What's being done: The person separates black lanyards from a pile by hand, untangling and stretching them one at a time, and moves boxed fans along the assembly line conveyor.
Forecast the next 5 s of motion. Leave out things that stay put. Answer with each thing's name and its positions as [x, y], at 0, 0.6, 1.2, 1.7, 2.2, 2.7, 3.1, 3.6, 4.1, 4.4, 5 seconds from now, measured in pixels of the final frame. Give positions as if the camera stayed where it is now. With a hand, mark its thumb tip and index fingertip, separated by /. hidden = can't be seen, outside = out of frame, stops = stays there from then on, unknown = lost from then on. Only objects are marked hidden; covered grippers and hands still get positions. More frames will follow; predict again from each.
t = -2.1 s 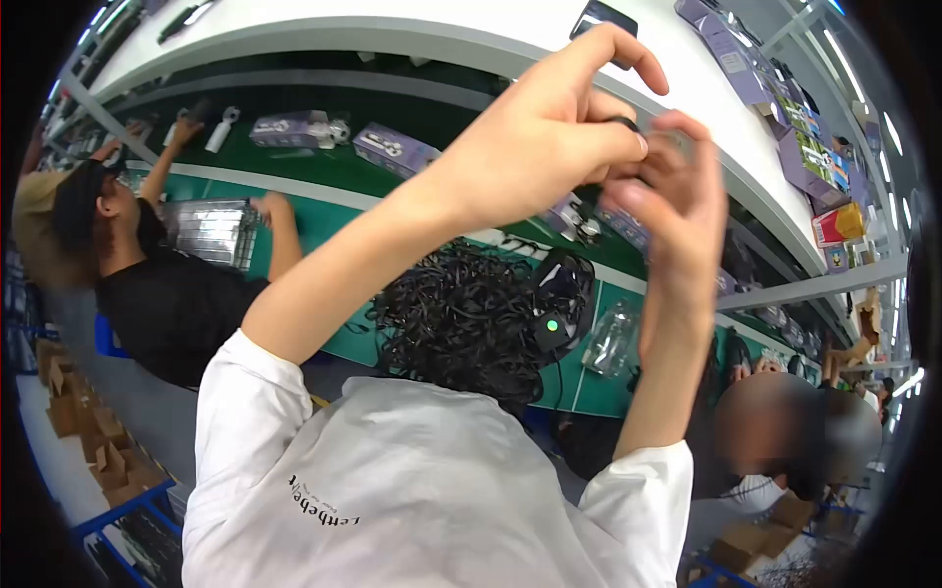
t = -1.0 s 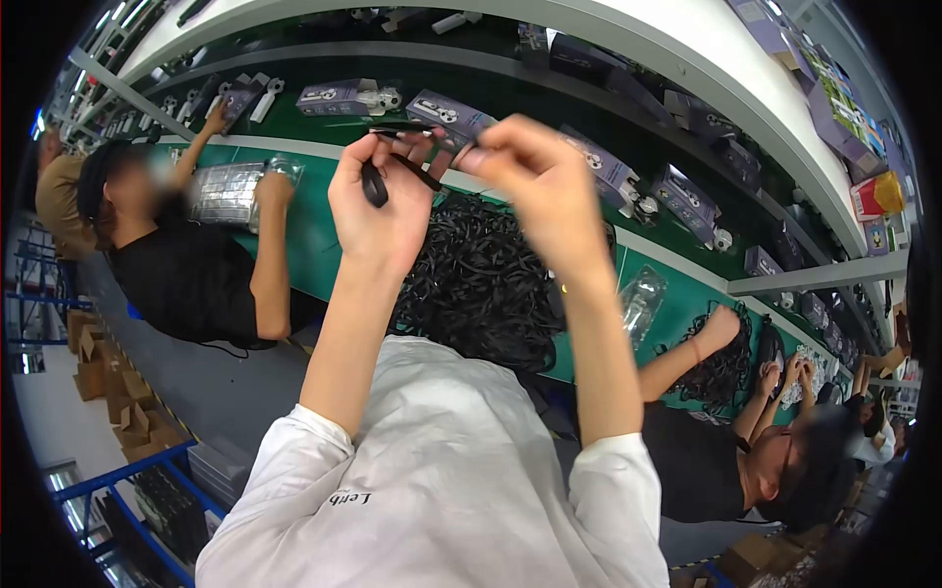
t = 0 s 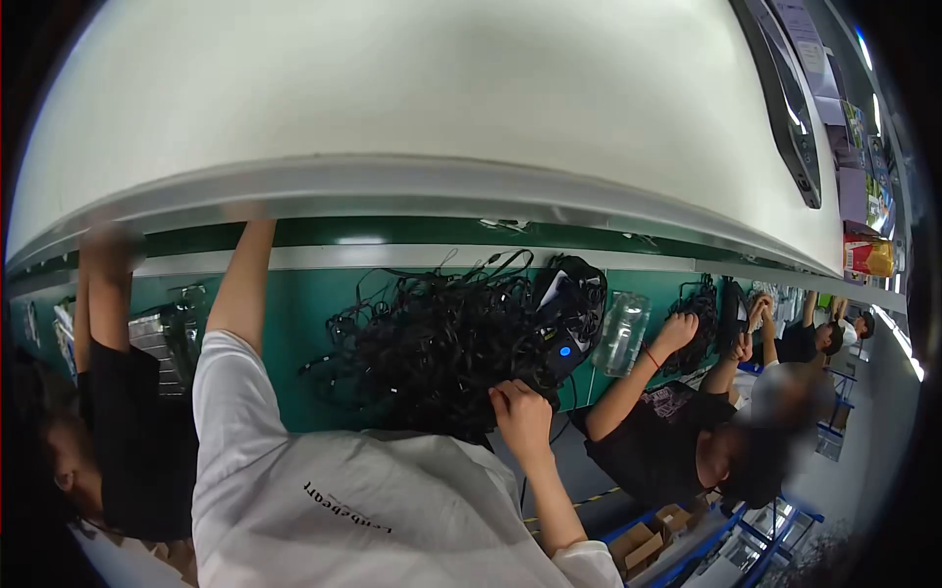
black lanyard: [497, 394] [692, 394] [789, 468] [795, 441] [760, 450] [441, 514] [314, 539] [283, 543] [268, 472] [252, 469] [233, 388]
left hand: [298, 143]/[294, 134] [640, 510]/[635, 496] outside [702, 568]/[659, 573] [573, 549]/[549, 558] outside outside outside [214, 558]/[226, 563] [196, 502]/[202, 513] [202, 394]/[198, 400]
right hand: [495, 391]/[500, 394] [782, 562]/[775, 545] unknown

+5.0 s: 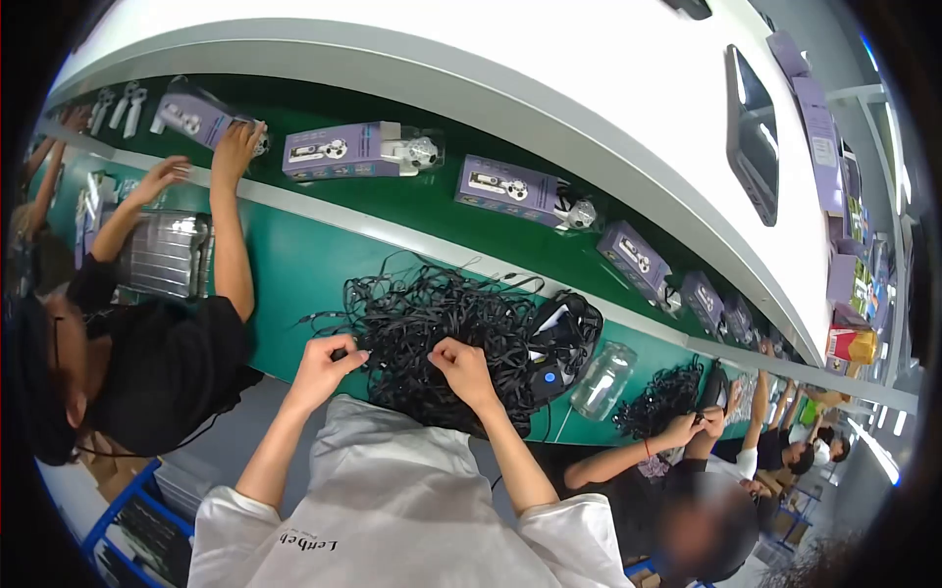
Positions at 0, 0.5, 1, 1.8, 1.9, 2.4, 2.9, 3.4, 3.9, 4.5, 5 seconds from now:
black lanyard: [344, 354] [346, 375] [336, 431] [318, 161] [321, 139] [357, 240] stops
black lanyard: hidden [446, 347] [506, 454] [508, 444] [454, 448] [424, 403] outside outside outside [354, 532] [311, 509]
left hand: [363, 354]/[351, 360] [365, 377]/[363, 376] [356, 437]/[355, 445] [325, 129]/[324, 121] [331, 144]/[328, 129] [428, 437]/[472, 402] [489, 548]/[475, 527] outside/[652, 561] outside [295, 528]/[291, 519] [335, 491]/[324, 472]
right hand: [435, 351]/[440, 353] [439, 350]/[449, 348] [507, 428]/[533, 435] [561, 512]/[543, 484] [468, 495]/[496, 488] [364, 461]/[415, 470] outside unknown

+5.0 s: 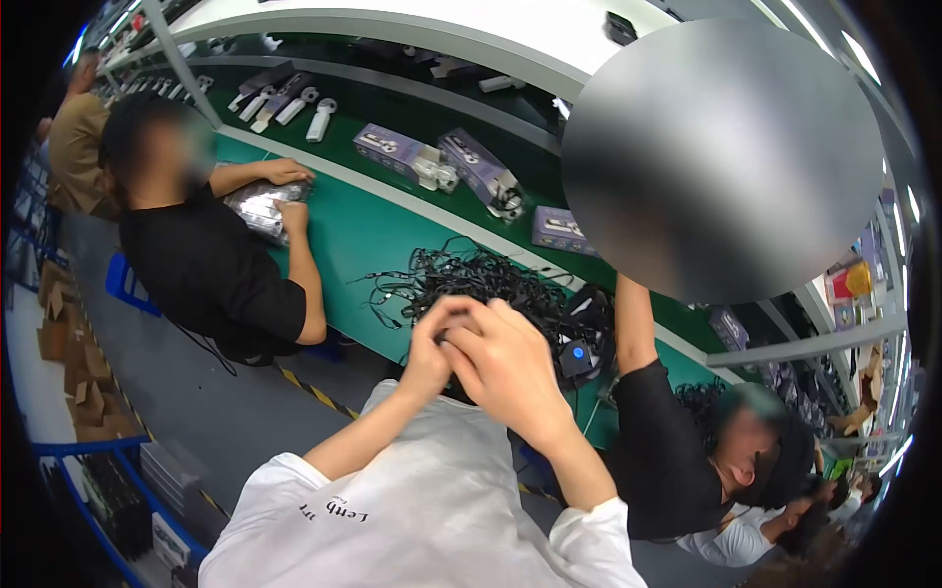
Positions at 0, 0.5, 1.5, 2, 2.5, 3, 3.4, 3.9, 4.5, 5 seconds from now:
black lanyard: [450, 332] [437, 334] hidden hidden hidden hidden hidden hidden [487, 181] hidden
left hand: [470, 337]/[473, 307] [409, 297]/[410, 311] unknown
right hand: [452, 349]/[458, 339] [405, 327]/[402, 315] [448, 338]/[454, 338] [454, 338]/[458, 341] [450, 334]/[454, 341] [497, 336]/[494, 333] [596, 324]/[574, 340] [527, 269]/[518, 285] [423, 330]/[429, 335] [441, 262]/[439, 269]

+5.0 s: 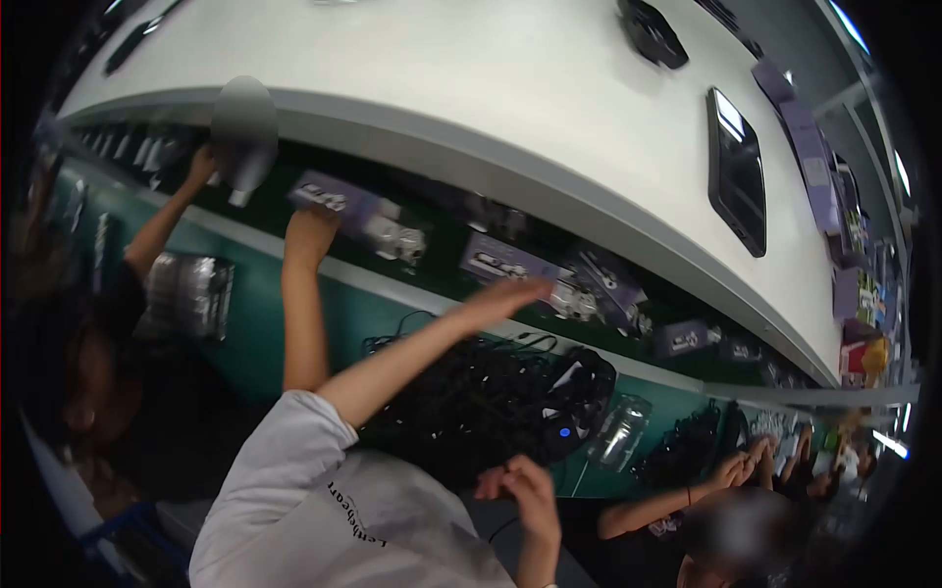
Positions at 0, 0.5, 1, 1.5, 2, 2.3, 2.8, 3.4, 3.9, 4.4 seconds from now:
black lanyard: [493, 478] outside [607, 578] [453, 508] [427, 492] [439, 502] [283, 476] [323, 521] [302, 307] hidden
left hand: [542, 292]/[551, 293] outside [492, 583]/[473, 578] [366, 471]/[370, 467] [349, 448]/[353, 443] [336, 435]/[337, 435] [256, 466]/[246, 475] [359, 511]/[359, 494] [297, 293]/[299, 302] [362, 148]/[356, 151]

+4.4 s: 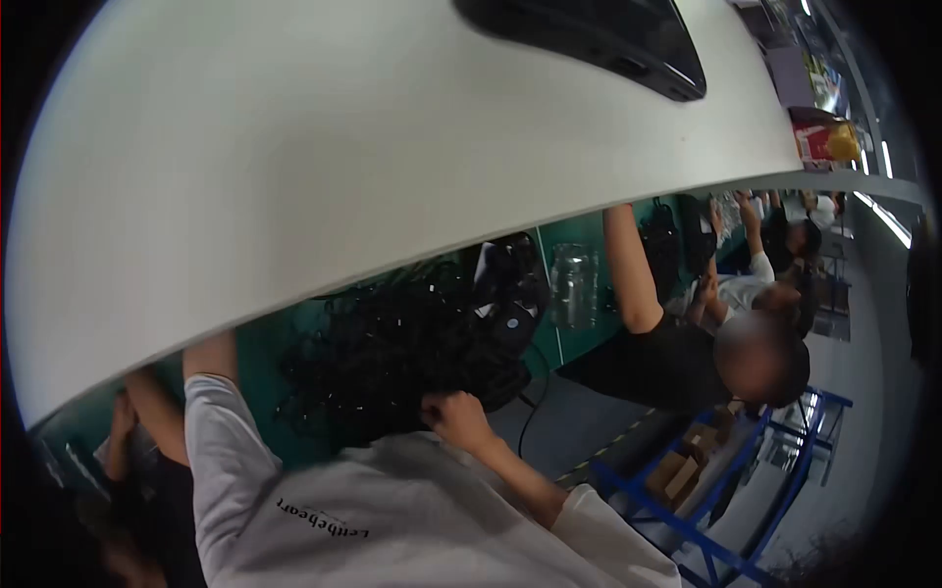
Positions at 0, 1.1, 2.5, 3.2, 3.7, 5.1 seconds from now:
black lanyard: hidden [581, 425] [257, 484] [170, 253] [269, 263] [269, 263]
left hand: [198, 205]/[195, 212] [433, 477]/[427, 497] [242, 535]/[229, 518] [249, 477]/[250, 473] [269, 486]/[271, 481] unknown
right hand: [424, 415]/[429, 410] outside [227, 561]/[256, 568] [152, 284]/[151, 272] [282, 426]/[290, 417] outside

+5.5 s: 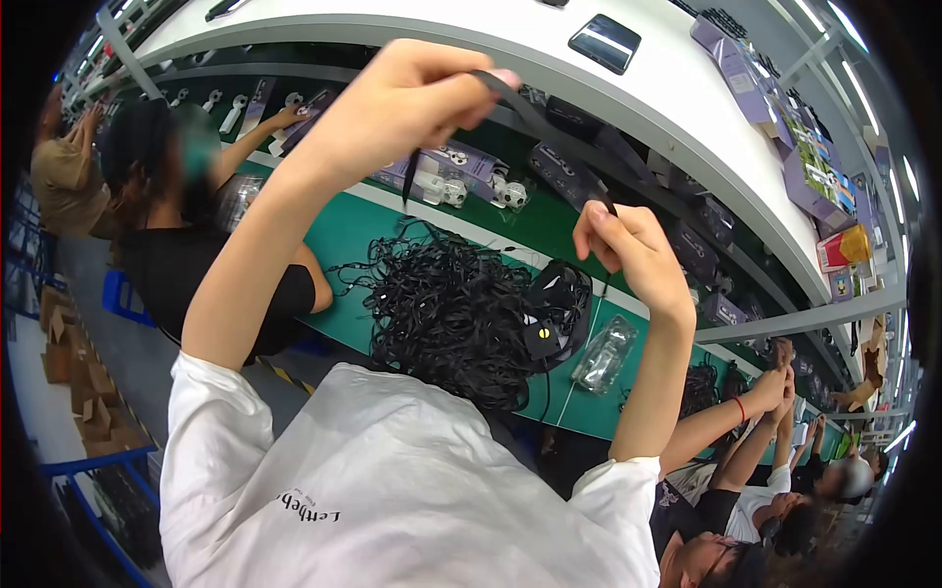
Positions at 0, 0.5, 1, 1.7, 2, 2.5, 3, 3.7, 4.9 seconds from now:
black lanyard: [530, 118] [460, 159] [441, 243] [405, 263] [418, 275] [356, 276] [339, 279] [349, 260] [393, 195]
left hand: [483, 70]/[502, 95] [455, 68]/[435, 81] [468, 259]/[473, 245] [408, 235]/[410, 262] [413, 275]/[427, 255] [356, 238]/[401, 249] [347, 264]/[357, 256] [370, 254]/[352, 256] [412, 193]/[396, 206]
right hand: [589, 212]/[588, 252] [447, 220]/[454, 242] [450, 253]/[454, 247] [457, 266]/[421, 244] [428, 276]/[415, 262] [368, 249]/[364, 249] [344, 260]/[355, 251] [343, 276]/[347, 284] [422, 298]/[429, 298]

